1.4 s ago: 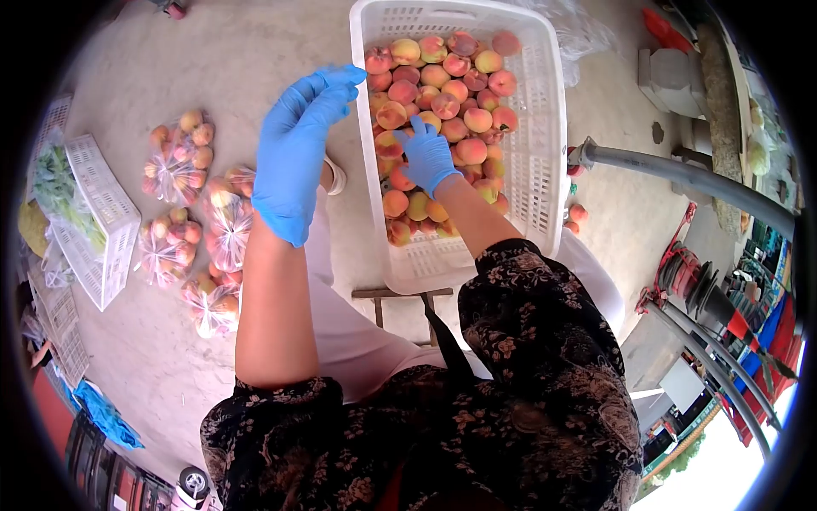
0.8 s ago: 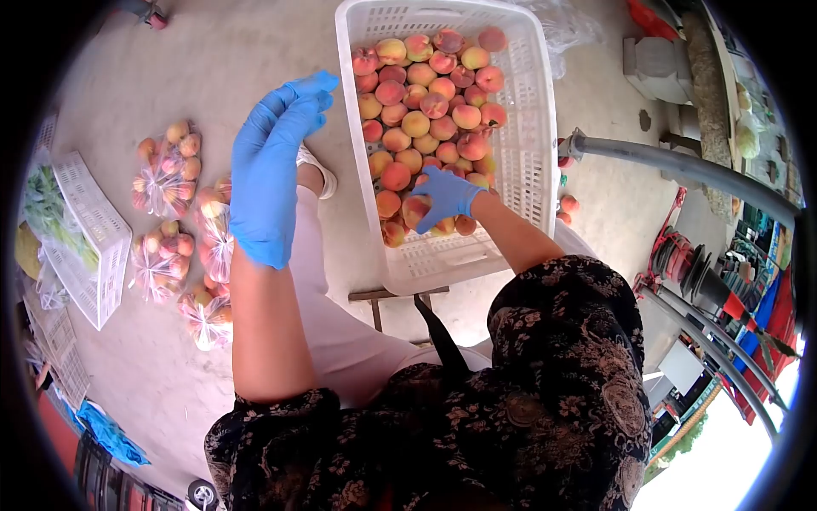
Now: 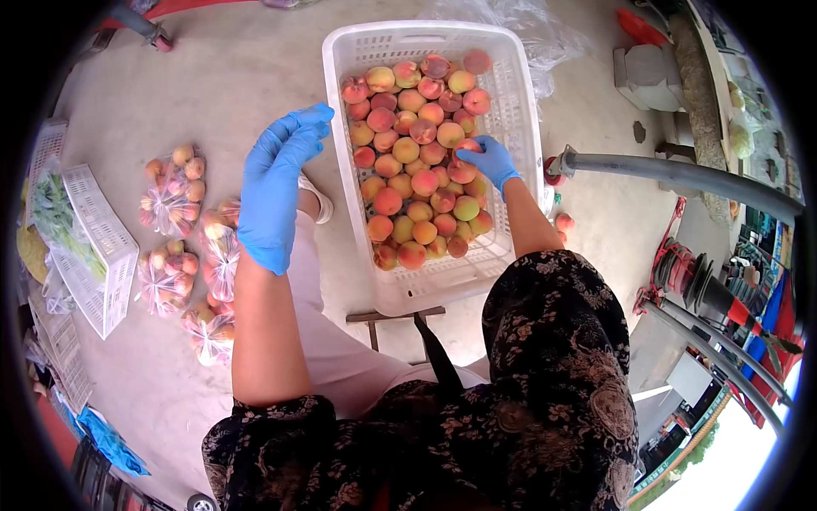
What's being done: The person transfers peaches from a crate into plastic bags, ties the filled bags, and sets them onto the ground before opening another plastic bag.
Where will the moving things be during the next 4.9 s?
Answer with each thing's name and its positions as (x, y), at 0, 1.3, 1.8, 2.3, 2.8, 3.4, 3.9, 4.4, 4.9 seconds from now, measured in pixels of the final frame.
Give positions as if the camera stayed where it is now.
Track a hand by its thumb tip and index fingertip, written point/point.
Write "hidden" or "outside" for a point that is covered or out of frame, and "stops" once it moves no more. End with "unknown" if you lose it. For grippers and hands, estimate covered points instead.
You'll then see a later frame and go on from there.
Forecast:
red-orange peach: hidden (414, 214) (394, 230) (434, 228) (360, 437) outside (444, 337) hidden hidden
right hand: (460, 161)/(471, 151) (421, 202)/(420, 202) (409, 215)/(403, 222) (464, 210)/(447, 212) (396, 433)/(381, 419) (614, 332)/(613, 317) (643, 269)/(638, 266) (638, 257)/(638, 247) (649, 284)/(651, 278)

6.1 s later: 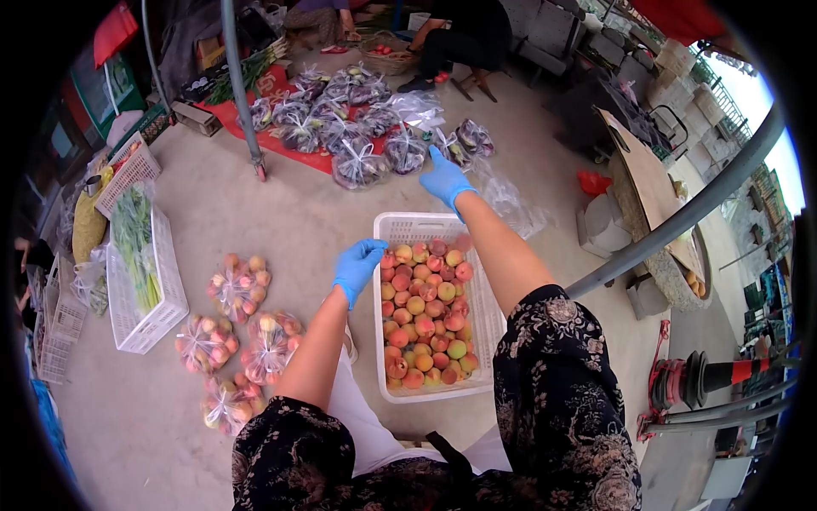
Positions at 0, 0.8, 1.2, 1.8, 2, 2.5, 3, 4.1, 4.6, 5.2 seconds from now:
left hand: (379, 251)/(384, 244) (344, 209)/(351, 203) (330, 207)/(339, 201) (333, 205)/(341, 201) (335, 205)/(342, 201) (336, 208)/(343, 203) (341, 207)/(346, 203) (367, 217)/(385, 216) (392, 269)/(411, 260) (389, 264)/(407, 259)
right hand: (425, 174)/(433, 146) (402, 139)/(412, 134) (396, 142)/(406, 137) (408, 160)/(417, 155) (415, 165)/(423, 160) (396, 186)/(406, 170) (407, 150)/(406, 162) (400, 209)/(382, 221) (447, 263)/(418, 256) (434, 260)/(410, 253)

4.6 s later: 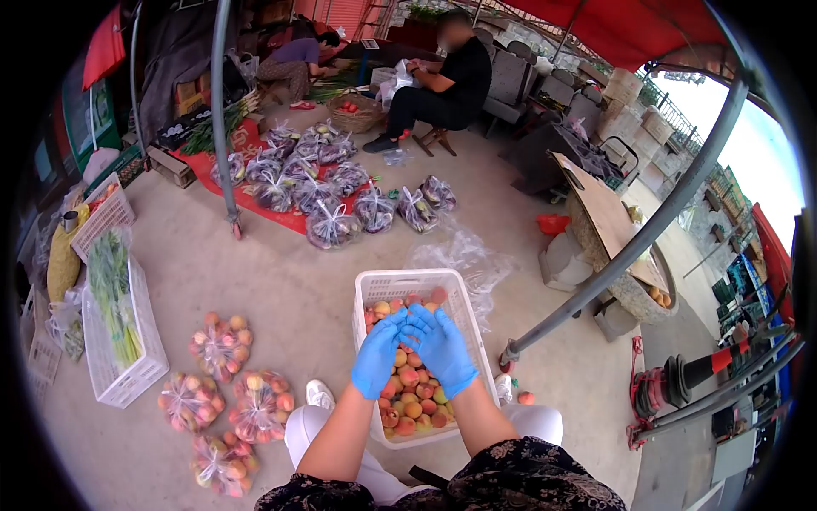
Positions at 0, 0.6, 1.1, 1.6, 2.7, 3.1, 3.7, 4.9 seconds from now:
left hand: (394, 322)/(409, 313) (389, 318)/(403, 312) (386, 318)/(400, 312) (387, 317)/(401, 311) (388, 318)/(400, 313) (388, 319)/(400, 313) (388, 317)/(400, 313) (357, 300)/(363, 294)
right hand: (441, 312)/(414, 309) (429, 311)/(407, 307) (421, 312)/(404, 308) (420, 312)/(402, 309) (417, 316)/(401, 313) (415, 316)/(400, 313) (416, 316)/(400, 314) (470, 218)/(470, 224)

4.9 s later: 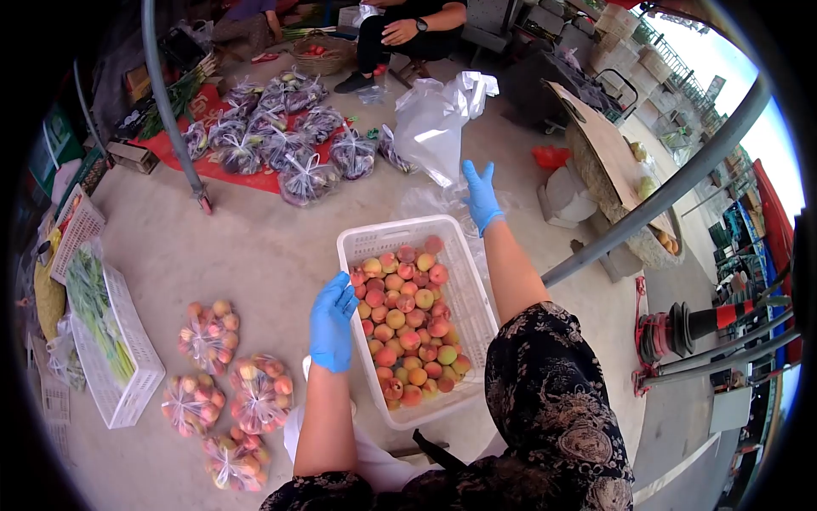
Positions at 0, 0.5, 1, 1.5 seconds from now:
bunch of translucent white plastic bags: (437, 123) (370, 242) (361, 304) (460, 352)
left hand: (335, 286)/(343, 273) (363, 279)/(363, 273) (356, 326)/(353, 314) (391, 383)/(390, 359)
right hand: (468, 161)/(466, 166) (409, 226)/(399, 227) (491, 325)/(492, 314) (581, 293)/(569, 277)

